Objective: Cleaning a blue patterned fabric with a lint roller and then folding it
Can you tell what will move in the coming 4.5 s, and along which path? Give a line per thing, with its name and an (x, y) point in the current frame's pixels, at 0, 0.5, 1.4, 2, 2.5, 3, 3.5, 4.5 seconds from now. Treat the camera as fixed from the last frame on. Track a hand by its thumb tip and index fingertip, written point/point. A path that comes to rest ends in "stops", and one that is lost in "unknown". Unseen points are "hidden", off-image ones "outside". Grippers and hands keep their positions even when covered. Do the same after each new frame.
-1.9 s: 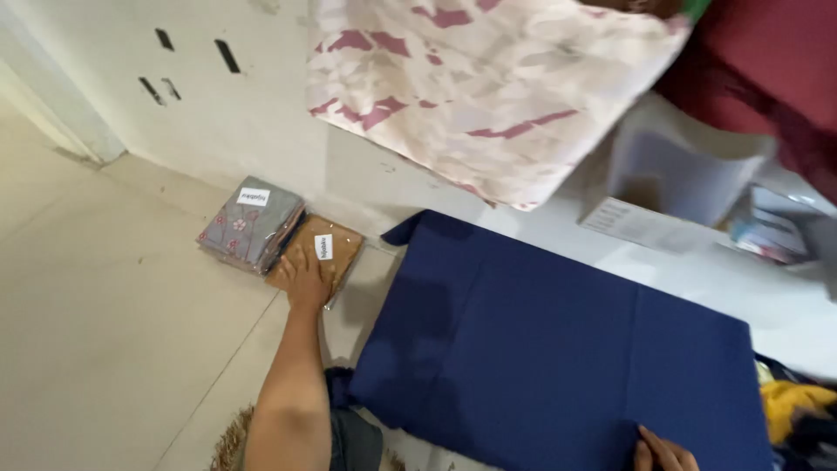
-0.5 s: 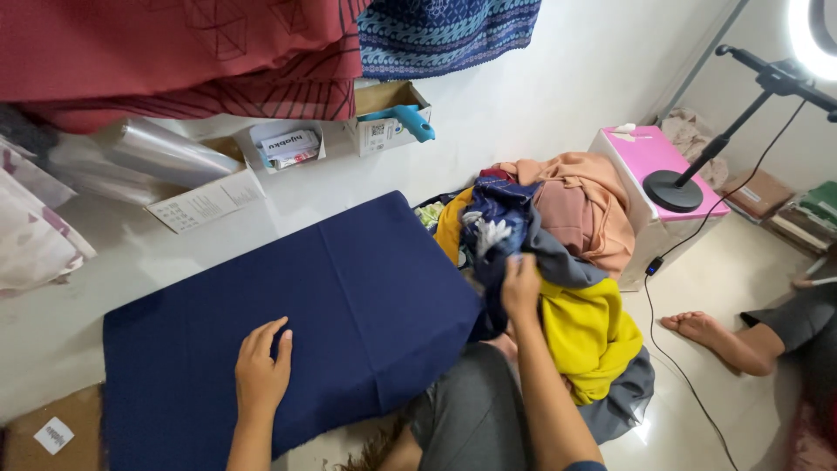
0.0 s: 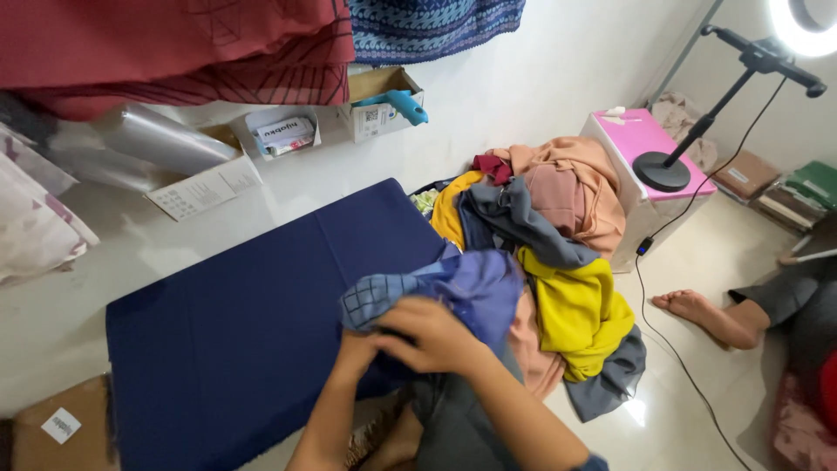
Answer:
blue floral patterned fabric: (451, 294) (334, 333) (265, 370) (272, 396) (271, 421) (254, 410) (30, 353) (314, 379)
left hand: (386, 325)/(351, 271) (344, 304)/(315, 264) (159, 337)/(131, 311) (66, 461)/(79, 425) outside outside outside (168, 416)/(154, 403)
right hand: (373, 346)/(373, 330) (474, 321)/(469, 304) (354, 312)/(354, 303) (429, 209)/(418, 195) (432, 170)/(420, 162) (395, 165)/(389, 159) (269, 56)/(227, 17) (434, 226)/(422, 214)

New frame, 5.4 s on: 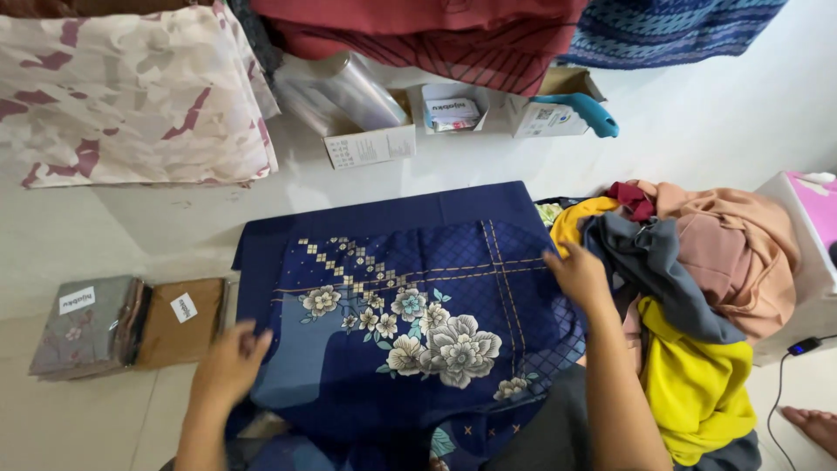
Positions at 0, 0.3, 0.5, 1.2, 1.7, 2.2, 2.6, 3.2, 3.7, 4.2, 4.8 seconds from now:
blue floral patterned fabric: (405, 353) (413, 345) (414, 335) (410, 335) (407, 355) (423, 361) (409, 319) (411, 312) (410, 311) (412, 315) (416, 330)
left hand: (269, 336)/(253, 327) (299, 272)/(283, 276) (296, 245)/(280, 248) (278, 245)/(277, 238) (248, 264)/(248, 266) (141, 262)/(135, 254) (226, 212)/(221, 213) (276, 225)/(260, 220) (365, 245)/(360, 224) (303, 253)/(286, 227) (281, 308)/(265, 282)
right hand: (544, 255)/(559, 245) (521, 243)/(534, 238) (522, 239)/(537, 223) (532, 226)/(549, 200) (560, 234)/(560, 218) (676, 193)/(674, 195) (562, 168)/(566, 165) (517, 190)/(527, 181) (415, 242)/(411, 216) (486, 246)/(494, 212) (642, 126)/(641, 148)

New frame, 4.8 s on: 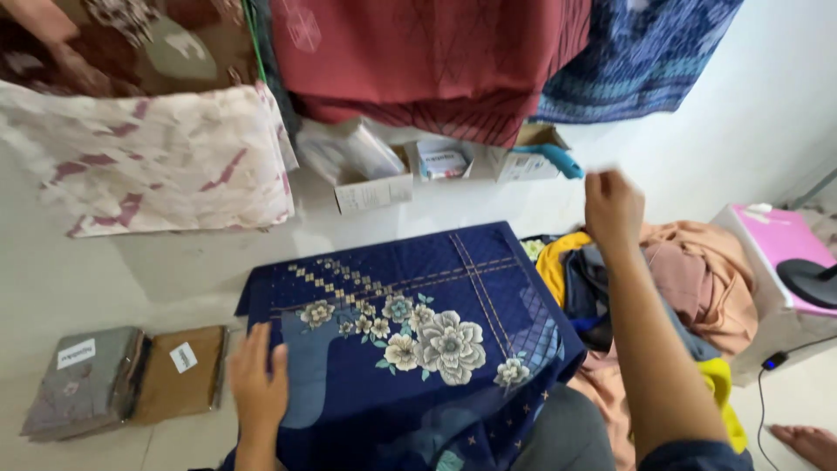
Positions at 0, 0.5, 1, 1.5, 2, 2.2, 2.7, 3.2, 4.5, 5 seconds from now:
blue-handled lint roller: (555, 156) (574, 137) (331, 368) (310, 356) (333, 326) (292, 280) (374, 361) (359, 285) (373, 259) (472, 363)
left hand: (281, 350)/(266, 326) (187, 388)/(197, 374) (197, 382)/(208, 373) (213, 375)/(216, 370) (297, 364)/(276, 348) (297, 364)/(277, 348) (299, 368)/(277, 347) (299, 368)/(278, 348) (322, 342)/(307, 318) (326, 342)/(310, 316)
right hand: (594, 174)/(596, 191) (580, 177)/(597, 153) (354, 386)/(346, 367) (329, 377)/(320, 354) (349, 343)/(347, 323) (301, 297)/(302, 278) (401, 398)/(395, 369) (366, 310)/(370, 288) (376, 282)/(382, 262) (491, 401)/(490, 365)

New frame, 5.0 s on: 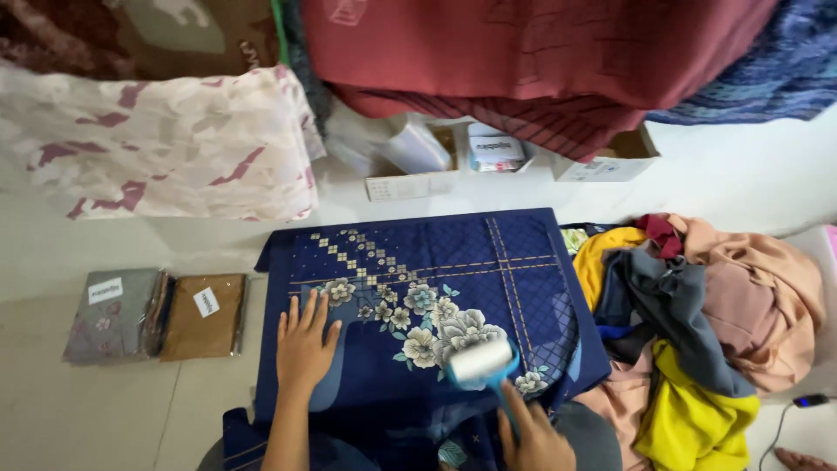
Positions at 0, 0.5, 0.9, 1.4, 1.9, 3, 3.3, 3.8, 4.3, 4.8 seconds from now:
blue-handled lint roller: (487, 370) (433, 238) (501, 376) (474, 230) (547, 382) (573, 372) (541, 271) (549, 229) (610, 155) (632, 173)
left hand: (339, 324)/(325, 294) (335, 328)/(323, 300) (337, 326)/(324, 296) (335, 328)/(322, 297) (333, 327)/(321, 297) (329, 326)/(315, 299) (329, 326)/(318, 296) (333, 320)/(318, 297) (331, 321)/(316, 298) (261, 344)/(268, 339)
right hand: (500, 415)/(504, 379) (437, 264)/(442, 244) (520, 423)/(526, 392) (479, 254)/(486, 234) (561, 432)/(573, 399) (585, 419)/(599, 388) (545, 298)/(557, 279) (568, 265)/(576, 239) (630, 174)/(639, 154) (590, 330)/(597, 330)

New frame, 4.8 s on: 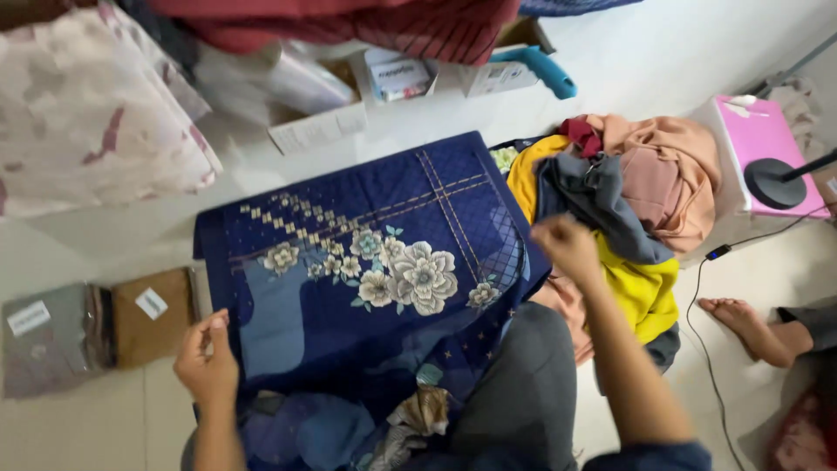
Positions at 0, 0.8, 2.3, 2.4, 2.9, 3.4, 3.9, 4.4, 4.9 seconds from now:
blue floral patterned fabric: (366, 307) (381, 336) (383, 336) (381, 337) (384, 336) (395, 326) (383, 324) (373, 329) (382, 334)
left hand: (215, 320)/(221, 314) (258, 391)/(248, 402) (260, 401)/(252, 404) (259, 400)/(249, 405) (265, 398)/(254, 411) (208, 378)/(219, 378) (221, 379)/(219, 375) (225, 388)/(222, 386) (245, 400)/(243, 404)
right hand: (532, 232)/(539, 232) (526, 295)/(550, 269) (518, 290)/(524, 290) (521, 290)/(526, 287) (532, 293)/(541, 306) (560, 271)/(559, 272) (533, 294)/(542, 280) (497, 301)/(519, 311) (533, 302)/(542, 309)

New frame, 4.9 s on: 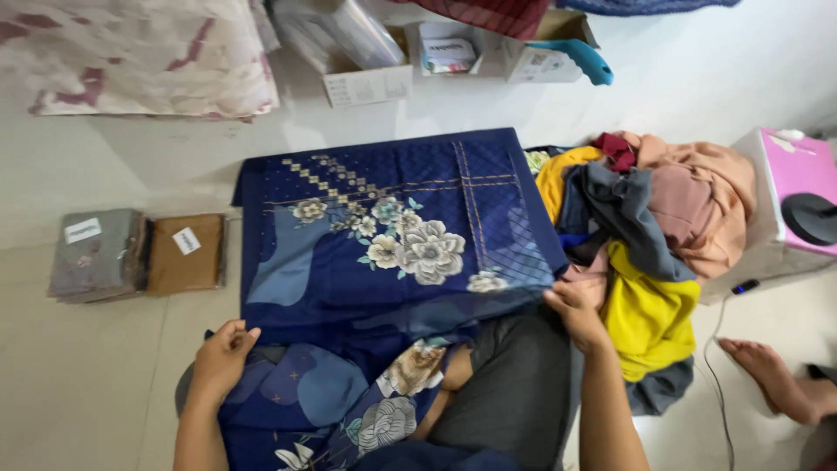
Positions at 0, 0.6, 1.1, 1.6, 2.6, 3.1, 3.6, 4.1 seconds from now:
blue floral patterned fabric: (392, 294) (398, 296) (396, 234) (398, 222) (380, 213) (397, 231) stops
left hand: (256, 331)/(254, 335) (230, 307)/(219, 302) (206, 148)/(188, 147) (253, 148)/(243, 149) (295, 251)/(292, 238) (298, 268)/(295, 249) (322, 270)/(310, 242) (311, 259)/(300, 236)
right hand: (543, 294)/(551, 303) (586, 260)/(579, 256) (586, 111)/(585, 104) (520, 127)/(521, 122) (443, 253)/(436, 245) (557, 251)/(566, 257) (422, 260)/(419, 232) (569, 171)/(567, 167)

